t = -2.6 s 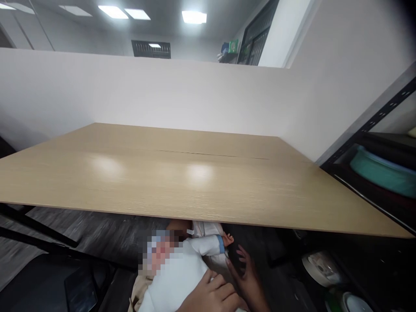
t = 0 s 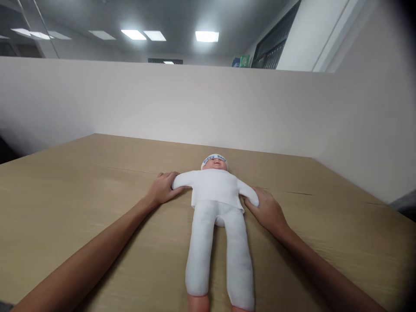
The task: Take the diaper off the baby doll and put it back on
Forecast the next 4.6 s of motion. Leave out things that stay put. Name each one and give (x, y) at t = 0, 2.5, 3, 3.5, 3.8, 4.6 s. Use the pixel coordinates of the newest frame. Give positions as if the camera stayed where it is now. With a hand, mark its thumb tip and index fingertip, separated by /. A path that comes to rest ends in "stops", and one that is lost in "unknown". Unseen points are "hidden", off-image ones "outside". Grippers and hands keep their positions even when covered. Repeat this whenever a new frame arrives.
baby doll in white outfit and blue hat: (216, 192) (221, 180) stops

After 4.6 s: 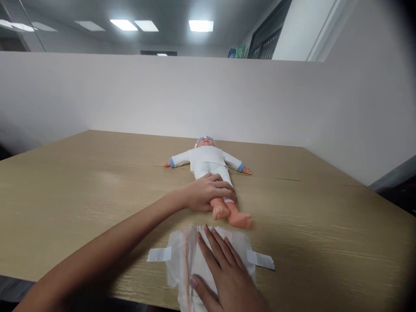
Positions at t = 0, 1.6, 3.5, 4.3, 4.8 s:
baby doll in white outfit and blue hat: (210, 165) (206, 160) (206, 163) (209, 174) (208, 174)
white disposable diaper with orange print: (209, 282) (206, 199) (206, 175) (208, 193) (207, 194)
left hand: (225, 208)/(234, 203) (197, 195)/(201, 184) (198, 156)/(195, 162) (227, 177)/(222, 173) (226, 181)/(222, 170)
right hand: (197, 276)/(195, 235) (229, 188)/(218, 183) unknown

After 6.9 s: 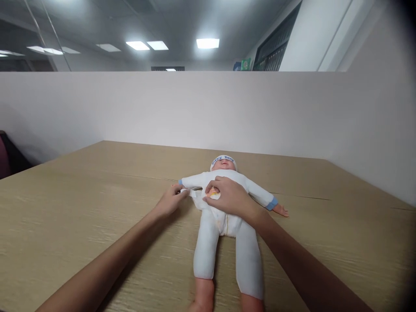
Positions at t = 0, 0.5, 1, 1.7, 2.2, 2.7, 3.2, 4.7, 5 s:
left hand: (191, 190)/(186, 198) (213, 180)/(211, 187) (207, 190)/(204, 187) (228, 230)/(218, 234) (225, 230)/(222, 231) (225, 231)/(218, 233) (222, 227)/(207, 213) (198, 186)/(195, 174) (204, 189)/(198, 184)
right hand: (207, 196)/(208, 193) (212, 187)/(206, 174) (232, 192)/(217, 181) (235, 237)/(238, 241) (235, 243)/(233, 237) (233, 239)/(236, 234) (241, 227)/(249, 226) (248, 191)/(249, 181) (246, 194)/(247, 191)

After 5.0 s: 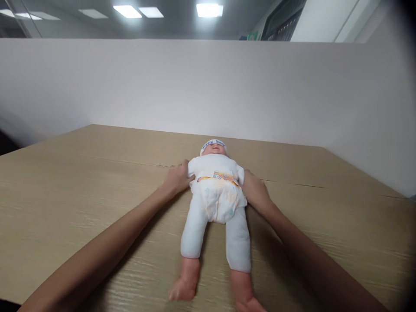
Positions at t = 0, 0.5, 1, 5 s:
baby doll in white outfit and blue hat: (216, 175) outside outside hidden
white disposable diaper with orange print: (218, 199) outside outside outside
right hand: (237, 180)/(239, 178) outside/(281, 295) outside outside

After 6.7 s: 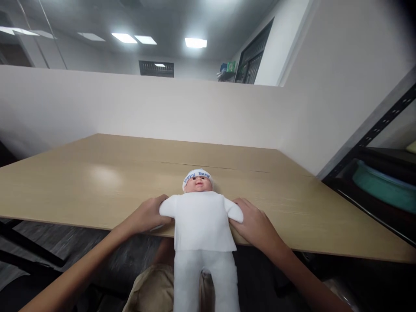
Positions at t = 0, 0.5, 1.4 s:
baby doll in white outfit and blue hat: (203, 232) (201, 226) (203, 163)
left hand: (169, 218)/(171, 207) (165, 210)/(163, 199) (180, 160)/(174, 156)
right hand: (232, 214)/(232, 213) (236, 216)/(237, 211) (222, 165)/(223, 163)

